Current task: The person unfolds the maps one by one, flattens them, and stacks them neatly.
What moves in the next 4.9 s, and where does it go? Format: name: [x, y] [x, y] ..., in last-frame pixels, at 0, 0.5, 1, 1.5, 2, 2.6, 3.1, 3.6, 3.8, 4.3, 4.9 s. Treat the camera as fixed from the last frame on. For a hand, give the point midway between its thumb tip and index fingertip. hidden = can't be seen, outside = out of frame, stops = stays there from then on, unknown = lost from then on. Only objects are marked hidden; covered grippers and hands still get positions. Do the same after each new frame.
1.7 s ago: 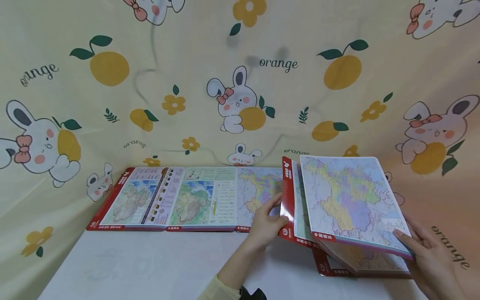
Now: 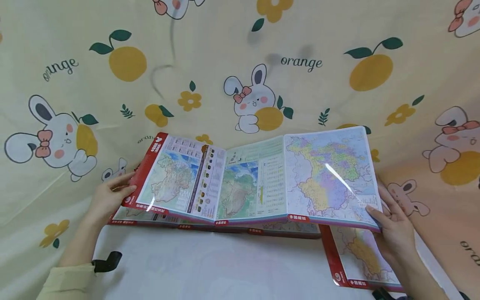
red-edged folding map of China: [253, 182] [229, 188] [223, 195] [223, 198] stops
left hand: [140, 178] [120, 190] [119, 197] [130, 203] [134, 207] [134, 208] [156, 200] [209, 191] [233, 196] [288, 223] [329, 261]
right hand: [376, 195] [341, 196] [327, 202] [320, 208] [313, 215] [314, 215] [324, 210] [351, 212] [369, 219] [401, 233] [413, 248]

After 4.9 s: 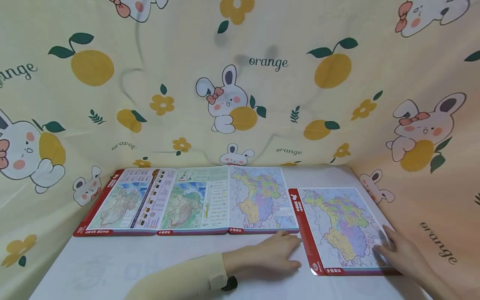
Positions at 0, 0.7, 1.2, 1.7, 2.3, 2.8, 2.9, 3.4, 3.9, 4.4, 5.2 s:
red-edged folding map of China: [345, 227] [346, 229] [347, 226] [345, 221] [348, 215] [351, 206] [351, 203] [343, 187] [316, 181] [277, 177] [229, 187]
left hand: [306, 252] [322, 253] [315, 229] [307, 218] [305, 215] [301, 203] [298, 200] [276, 186] [225, 173] [169, 173] [117, 189]
right hand: [383, 234] [386, 232] [394, 232] unknown

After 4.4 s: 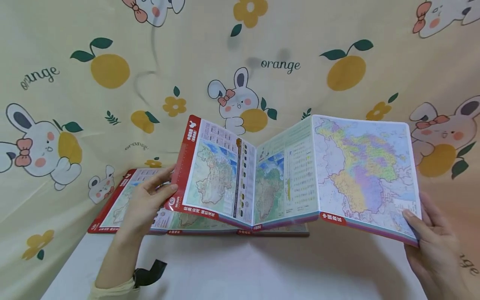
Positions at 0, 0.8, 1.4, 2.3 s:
red-edged folding map of China: [289, 179] [239, 189] [225, 200] [216, 202]
left hand: [181, 174] [130, 188] [118, 200] [126, 214]
right hand: [416, 198] [354, 197] [331, 206] [313, 211]

